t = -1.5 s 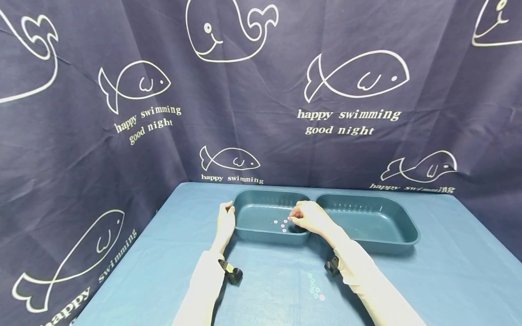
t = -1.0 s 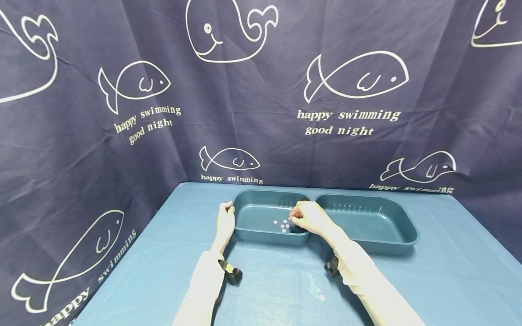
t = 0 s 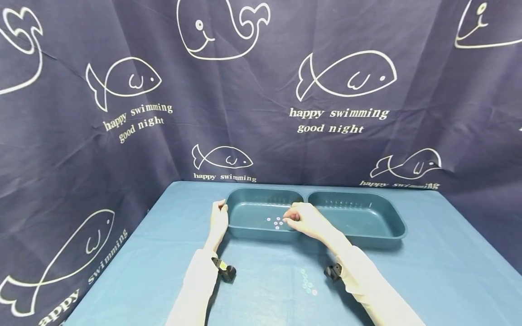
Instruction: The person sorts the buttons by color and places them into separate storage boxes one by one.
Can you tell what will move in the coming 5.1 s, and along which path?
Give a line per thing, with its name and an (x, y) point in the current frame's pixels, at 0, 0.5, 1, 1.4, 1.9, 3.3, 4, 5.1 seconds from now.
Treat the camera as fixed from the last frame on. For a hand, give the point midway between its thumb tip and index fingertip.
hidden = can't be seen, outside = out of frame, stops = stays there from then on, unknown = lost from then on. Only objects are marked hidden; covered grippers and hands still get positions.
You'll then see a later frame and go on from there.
right hand: (289, 221) (294, 228) (300, 239) (304, 245) (310, 250) (314, 280) (321, 295) (320, 290)

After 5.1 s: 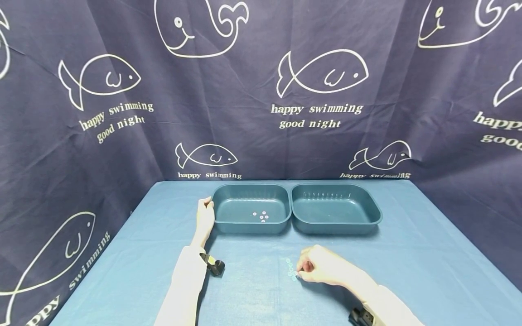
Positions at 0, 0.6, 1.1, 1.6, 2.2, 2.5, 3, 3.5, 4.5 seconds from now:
small pink button: (298, 275) (296, 267) (294, 256) (292, 247) (286, 234) (282, 231) (279, 224) (276, 216) (273, 211)
right hand: (304, 277) (302, 267) (302, 258) (298, 250) (292, 237) (288, 233) (284, 226) (280, 219) (278, 213)

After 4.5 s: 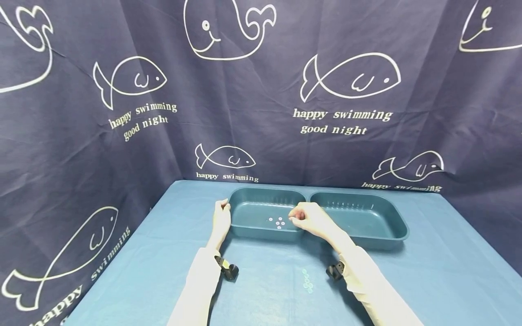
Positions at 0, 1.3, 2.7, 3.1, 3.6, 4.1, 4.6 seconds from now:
right hand: (296, 220) (300, 230) (311, 251) (313, 254) (314, 262) (315, 269) (313, 272)

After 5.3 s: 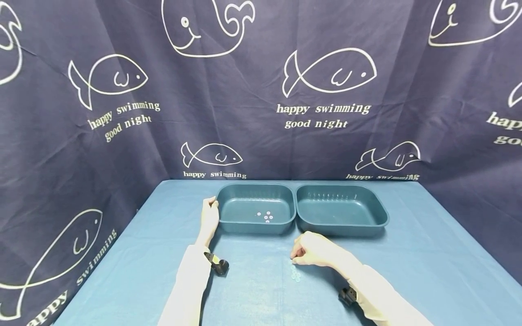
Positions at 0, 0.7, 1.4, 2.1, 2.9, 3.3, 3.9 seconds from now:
small mint green button: (292, 262) (291, 260) (293, 253) (300, 240) (305, 223) (308, 217) (317, 211)
right hand: (299, 262) (297, 262) (299, 255) (307, 243) (311, 226) (314, 219) (322, 214)

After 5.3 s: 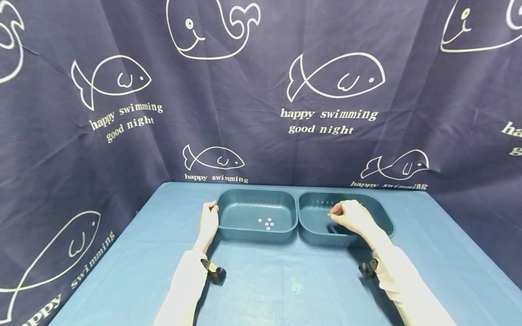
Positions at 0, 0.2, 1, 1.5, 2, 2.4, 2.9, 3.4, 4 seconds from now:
right hand: (336, 216) (338, 217) (337, 216) (337, 216) (324, 222) (315, 231) (307, 245) (302, 257) (302, 266)

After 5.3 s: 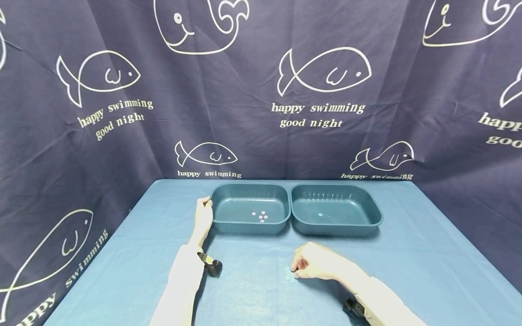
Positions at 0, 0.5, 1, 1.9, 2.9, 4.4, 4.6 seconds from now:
small mint green button: (294, 274) (293, 274) (291, 269) (294, 251) (303, 233) (322, 212) (323, 210)
right hand: (300, 276) (301, 276) (299, 271) (301, 253) (309, 235) (327, 214) (330, 212)

